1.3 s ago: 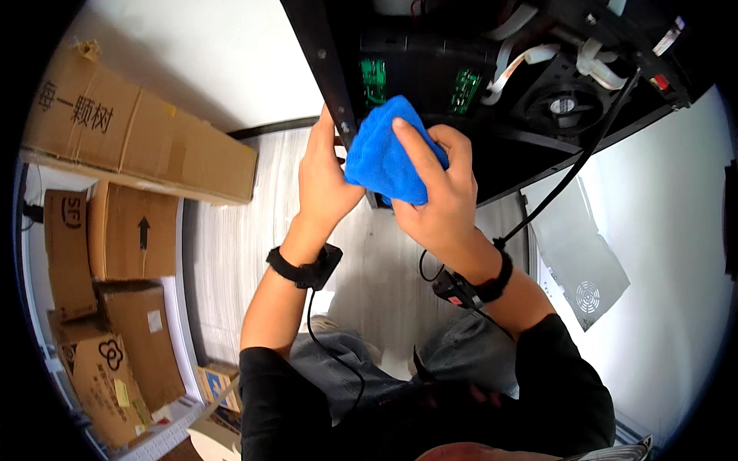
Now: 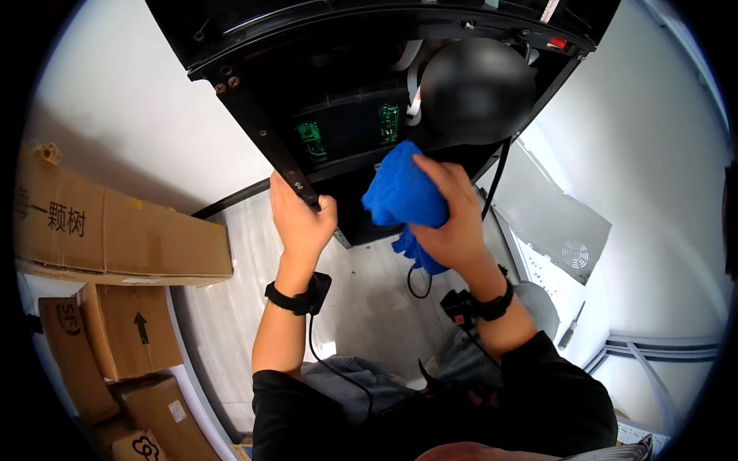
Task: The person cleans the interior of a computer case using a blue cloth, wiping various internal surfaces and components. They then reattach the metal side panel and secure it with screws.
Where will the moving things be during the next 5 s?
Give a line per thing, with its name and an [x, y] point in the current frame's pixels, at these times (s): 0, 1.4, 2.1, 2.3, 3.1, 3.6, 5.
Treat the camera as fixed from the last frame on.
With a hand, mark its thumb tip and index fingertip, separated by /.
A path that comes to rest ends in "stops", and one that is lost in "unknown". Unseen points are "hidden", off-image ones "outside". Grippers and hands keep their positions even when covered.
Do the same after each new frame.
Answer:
blue microfiber cloth: [404, 196] [471, 167] [375, 221] [355, 249] [394, 232] [362, 241] [376, 236]
left hand: [317, 196]/[297, 163] [321, 192]/[300, 165] [343, 219]/[324, 203] [339, 225]/[325, 215] [332, 229]/[320, 224] stops
right hand: [420, 214]/[415, 156] [483, 178]/[482, 124] [375, 222]/[378, 194] [356, 250]/[358, 227] [401, 237]/[395, 221] [366, 243]/[366, 225] [384, 236]/[377, 223]

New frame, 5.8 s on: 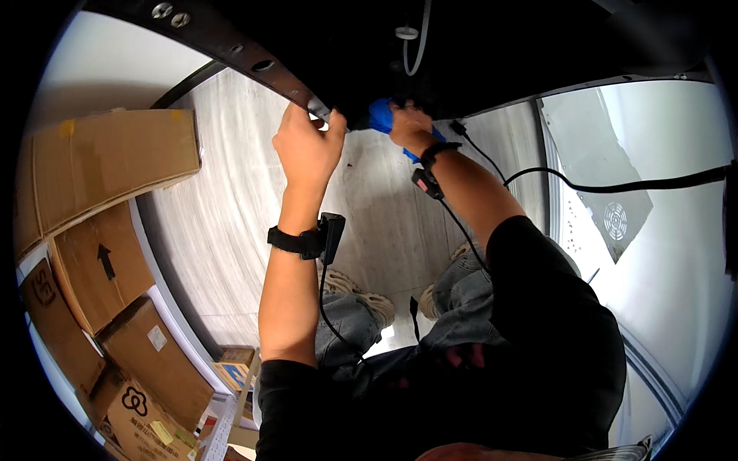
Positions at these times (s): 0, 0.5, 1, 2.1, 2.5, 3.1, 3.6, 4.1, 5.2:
blue microfiber cloth: [386, 118] [370, 121] [431, 122] [371, 119] [400, 107] [397, 98] [383, 119] [397, 134] [466, 133]
left hand: [336, 112]/[317, 98] [331, 111]/[312, 102] [350, 133]/[315, 124] [351, 163]/[352, 136] [344, 165]/[352, 140] [344, 174]/[350, 146] [321, 162]/[328, 132] [348, 129]/[319, 118] [353, 156]/[341, 124]
right hand: [396, 123]/[393, 104] [372, 136]/[358, 115] [435, 135]/[436, 104] [373, 134]/[358, 119] [356, 108]/[356, 105] [354, 100]/[356, 92] [372, 123]/[360, 113] [369, 141]/[355, 134] [455, 140]/[444, 127]

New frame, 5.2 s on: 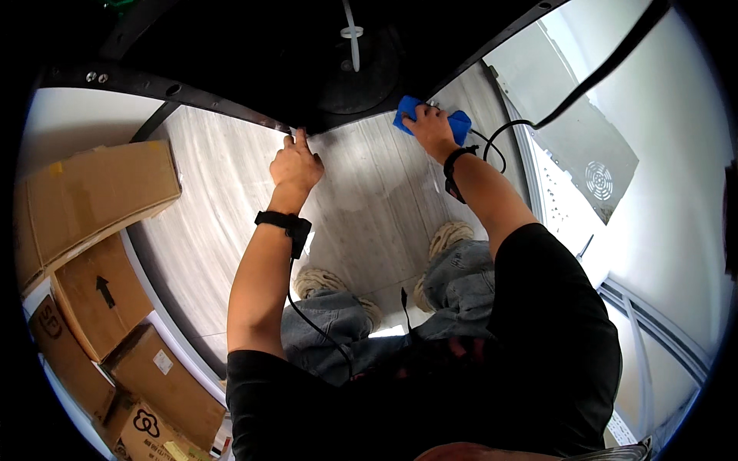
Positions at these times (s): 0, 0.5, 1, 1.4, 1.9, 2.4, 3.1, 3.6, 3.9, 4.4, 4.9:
blue microfiber cloth: [429, 119] [350, 136] [388, 125] [367, 149] [324, 217] [590, 225] [621, 271] [587, 286] [577, 282] [600, 285] [600, 285]
left hand: [314, 158]/[299, 129] [308, 163]/[293, 134] [318, 163]/[301, 123] [333, 152]/[338, 137] [296, 226]/[301, 156] [559, 212]/[548, 155] [620, 246]/[611, 225] [597, 274]/[589, 257] [588, 277]/[583, 264] [563, 194]/[564, 190] [527, 206]/[527, 202]
right hand: [419, 127]/[405, 116] [335, 146]/[323, 139] [383, 133]/[370, 120] [368, 152]/[356, 103] [356, 236]/[292, 174] [571, 259]/[586, 141] [631, 293]/[624, 259] [585, 299]/[586, 299] [574, 294]/[572, 298] [610, 268]/[611, 265] [558, 227]/[559, 224]

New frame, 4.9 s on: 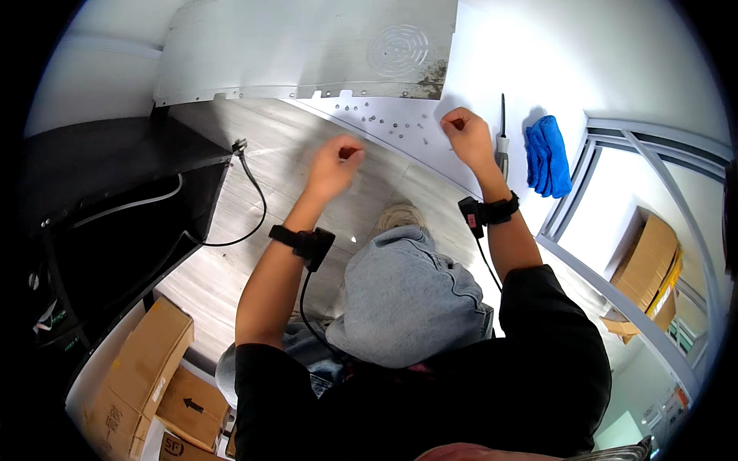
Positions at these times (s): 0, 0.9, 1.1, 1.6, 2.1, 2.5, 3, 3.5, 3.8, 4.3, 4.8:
left hand: [361, 151]/[361, 147] [394, 157]/[393, 152] [396, 157]/[395, 152] [395, 156]/[395, 151] [390, 142]/[392, 138] [402, 138]/[407, 136] [400, 143]/[402, 139] [405, 148]/[405, 143] [398, 149]/[400, 144] [381, 137]/[383, 133] [372, 142]/[373, 137]
right hand: [442, 124]/[444, 120] [427, 126]/[430, 113] [427, 126]/[430, 112] [429, 120]/[433, 117] [436, 112]/[432, 107] [420, 137]/[423, 136] [437, 124]/[437, 121] [429, 124]/[431, 118] [422, 126]/[423, 121] [435, 110]/[431, 106] [444, 113]/[438, 108]

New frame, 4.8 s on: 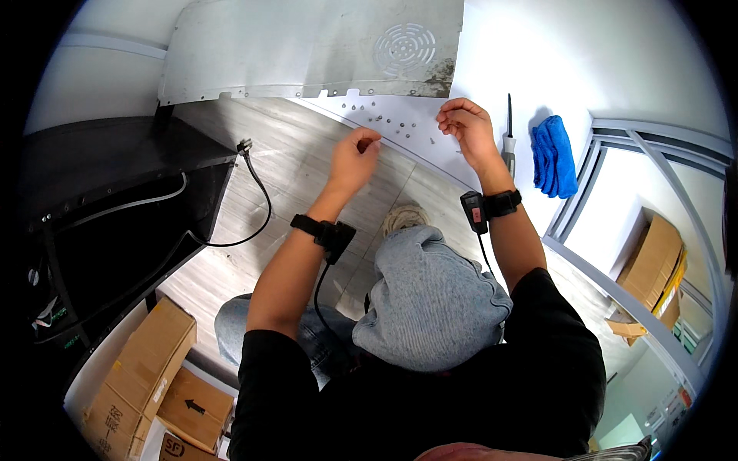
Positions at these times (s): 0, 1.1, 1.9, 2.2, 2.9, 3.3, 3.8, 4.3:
gray metal panel with round vent: [314, 48] [310, 28] [267, 41] [251, 22] outside outside [214, 32] [52, 277]
left hand: [377, 143]/[378, 138] [362, 95]/[371, 58] [292, 126]/[291, 100] [242, 164]/[239, 143] [198, 187]/[190, 165] [192, 186]/[187, 164] [152, 207]/[124, 189] [152, 211]/[109, 179]
right hand: [449, 114]/[443, 109] [474, 33]/[454, 39] outside outside unknown

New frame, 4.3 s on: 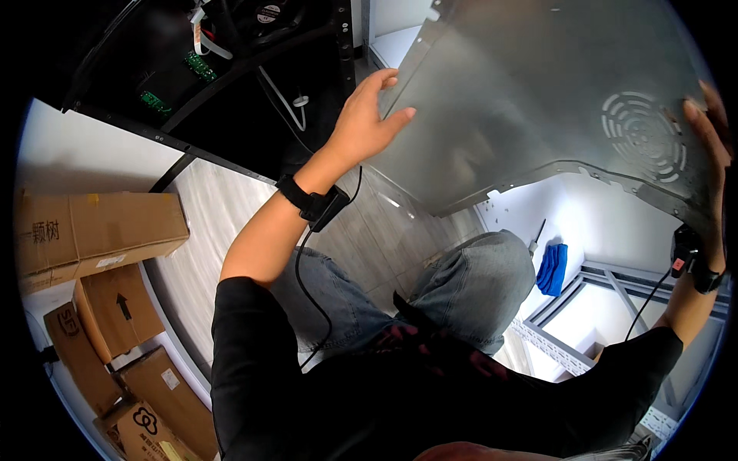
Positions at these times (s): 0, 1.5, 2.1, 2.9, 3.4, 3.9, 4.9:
gray metal panel with round vent: [530, 104] [445, 80] [414, 73] [399, 88] [400, 108] [381, 115] [369, 138]
black power cord: [286, 124] [286, 124] [286, 124] [286, 124] [262, 119] [413, 181] [413, 181]
left hand: [412, 114]/[391, 70] [349, 20]/[347, 12] [315, 28]/[319, 23] [335, 59]/[312, 60] [354, 150]/[317, 115] [219, 161]/[227, 141] [220, 117]/[226, 138]
right hand: [677, 95]/[677, 83] [579, 60]/[562, 34] [581, 92]/[556, 68] [510, 54]/[500, 51] [506, 46]/[495, 45] [500, 40]/[485, 38] [482, 27]/[470, 41]

